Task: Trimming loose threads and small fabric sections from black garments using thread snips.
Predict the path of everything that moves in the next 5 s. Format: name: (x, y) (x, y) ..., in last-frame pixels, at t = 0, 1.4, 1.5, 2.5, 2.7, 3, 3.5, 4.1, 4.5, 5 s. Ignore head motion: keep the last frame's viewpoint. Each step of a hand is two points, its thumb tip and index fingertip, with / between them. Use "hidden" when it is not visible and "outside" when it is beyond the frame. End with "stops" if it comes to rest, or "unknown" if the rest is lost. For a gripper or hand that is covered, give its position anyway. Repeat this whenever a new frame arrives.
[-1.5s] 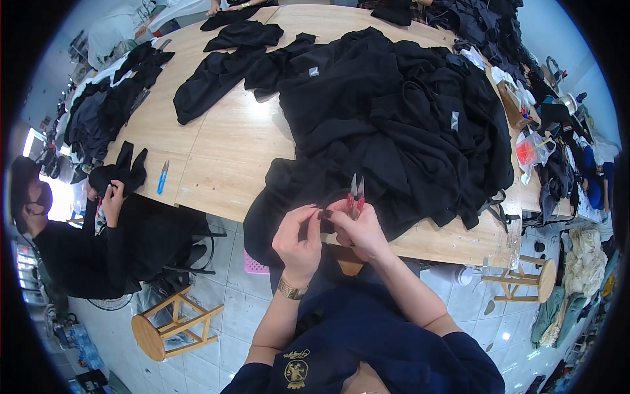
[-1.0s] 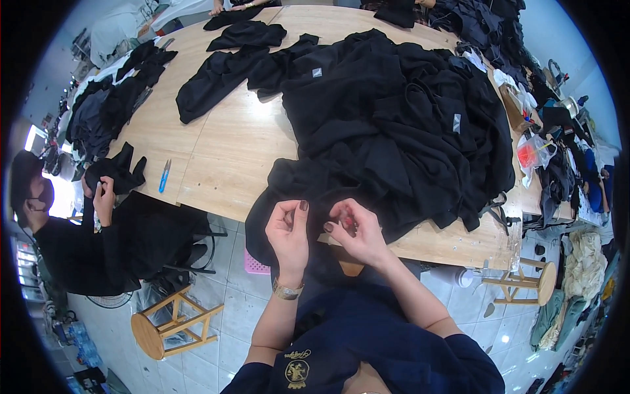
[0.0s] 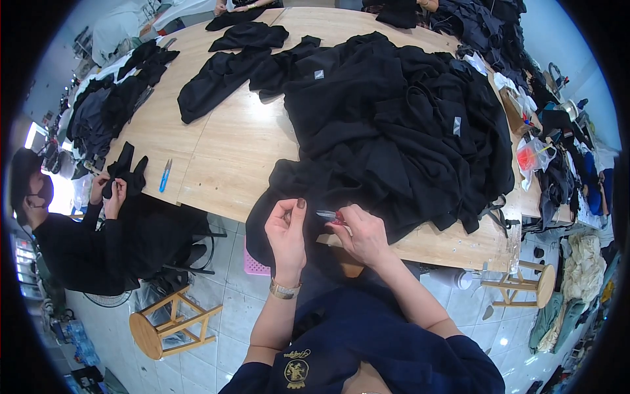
red-handled thread snips: (336, 217) (334, 267) (341, 261) (346, 223) (339, 246) (355, 237) (337, 232) (347, 217) (334, 250) (337, 227)
black garment: (315, 200) (300, 210) (300, 210) (306, 209) stops
left hand: (302, 202)/(303, 203) (314, 228)/(320, 230) (303, 226)/(308, 226) (313, 234)/(317, 234) (307, 232)/(312, 230) (298, 229)/(300, 221) (306, 231)/(306, 226) (300, 228)/(304, 221) (296, 226)/(300, 226) (293, 225)/(298, 224)
right hand: (329, 224)/(344, 221) (335, 258)/(335, 254) (336, 251)/(338, 249) (326, 229)/(336, 225) (327, 244)/(339, 241) (337, 245)/(352, 237) (330, 241)/(347, 234) (332, 225)/(342, 223) (329, 247)/(328, 237) (333, 235)/(343, 227)

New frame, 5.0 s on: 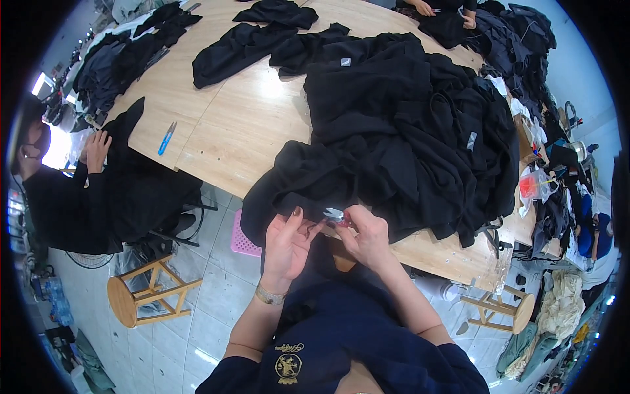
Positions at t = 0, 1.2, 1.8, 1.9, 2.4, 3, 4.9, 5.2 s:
red-handled thread snips: (341, 219) (341, 212) (352, 198) (368, 194) (345, 202) (478, 190) (386, 194) (359, 212)
black garment: (314, 190) (315, 191) (317, 192) (318, 193) (312, 199) (327, 195) (351, 188) (354, 185)
left hand: (298, 209)/(303, 209) (307, 216)/(304, 202) (314, 221)/(309, 206) (319, 229)/(316, 217) (264, 225)/(259, 219) (189, 171)/(184, 167) (303, 178)/(300, 178) (315, 203)/(323, 206)
right hand: (335, 226)/(347, 219) (332, 220)/(344, 221) (345, 207)/(351, 215) (356, 197)/(359, 208) (330, 215)/(346, 209) (445, 191)/(461, 193) (358, 204)/(377, 209) (345, 218)/(351, 204)

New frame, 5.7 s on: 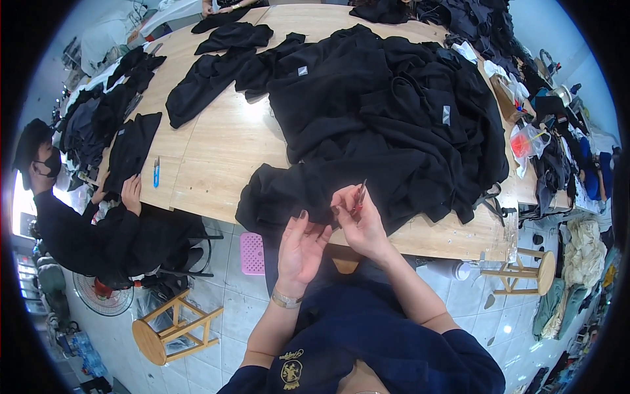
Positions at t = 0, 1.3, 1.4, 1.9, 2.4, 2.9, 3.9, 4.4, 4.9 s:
red-handled thread snips: (359, 199) (348, 223) (354, 228) (329, 214) hidden hidden (350, 197) (362, 186) (364, 181)
left hand: (300, 213)/(308, 215) (289, 208)/(295, 202) (285, 208)/(292, 201) (280, 209)/(286, 202) (282, 209)/(287, 202) (282, 211)/(287, 201) (307, 216)/(310, 206) (321, 221)/(322, 192) (310, 209)/(319, 206)
right hand: (337, 209)/(347, 206) (329, 221)/(341, 220) (331, 223)/(345, 224) (326, 221)/(338, 219) unknown

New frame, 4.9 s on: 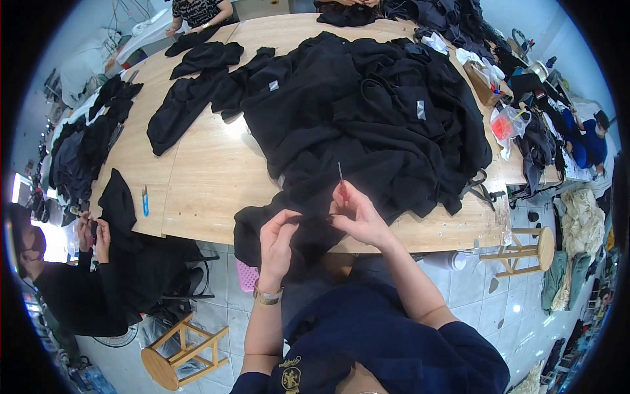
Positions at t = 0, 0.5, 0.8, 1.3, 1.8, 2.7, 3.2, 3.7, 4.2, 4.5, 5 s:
red-handled thread snips: (344, 188) (352, 187) (347, 191) (345, 247) (334, 218) (327, 225) (343, 192) (355, 184) (376, 173) (378, 174) (383, 174)
black garment: (317, 205) (314, 207) (315, 207) (309, 205) (306, 204) (307, 203) (307, 203) (310, 205) (308, 214) (309, 214) (305, 218)
left hand: (295, 222)/(303, 217) (285, 207)/(300, 204) (291, 209)/(299, 213) (286, 208)/(280, 203) (279, 209)/(274, 200) (292, 213)/(285, 203) (287, 209)/(285, 200) (304, 216)/(293, 197) (278, 235)/(270, 245) (321, 236)/(305, 245) (224, 231)/(234, 224)
right hand: (334, 220)/(338, 206) (334, 212)/(345, 200) (321, 217)/(336, 204) (320, 244)/(336, 242) (326, 229)/(341, 220) (324, 237)/(345, 227) (321, 218)/(335, 209) (329, 210)/(347, 202) (348, 183)/(364, 184) (348, 184)/(365, 185) (361, 181)/(374, 184)

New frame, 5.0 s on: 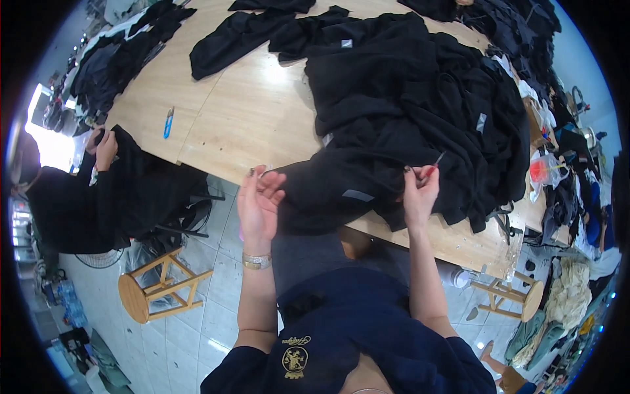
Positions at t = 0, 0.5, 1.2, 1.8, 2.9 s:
red-handled thread snips: (431, 169) (362, 173) (379, 154) (361, 173) (352, 193)
black garment: (340, 185) (322, 190) (347, 176) (373, 170) (374, 173)
left hand: (253, 174)/(265, 168) (266, 188)/(255, 180) (308, 173)/(314, 165) (337, 190)/(334, 160) (331, 183)/(326, 172)
right hand: (408, 168)/(420, 176) (349, 186)/(361, 178) (365, 160)/(378, 164) (348, 177)/(347, 174) (343, 200)/(358, 201)

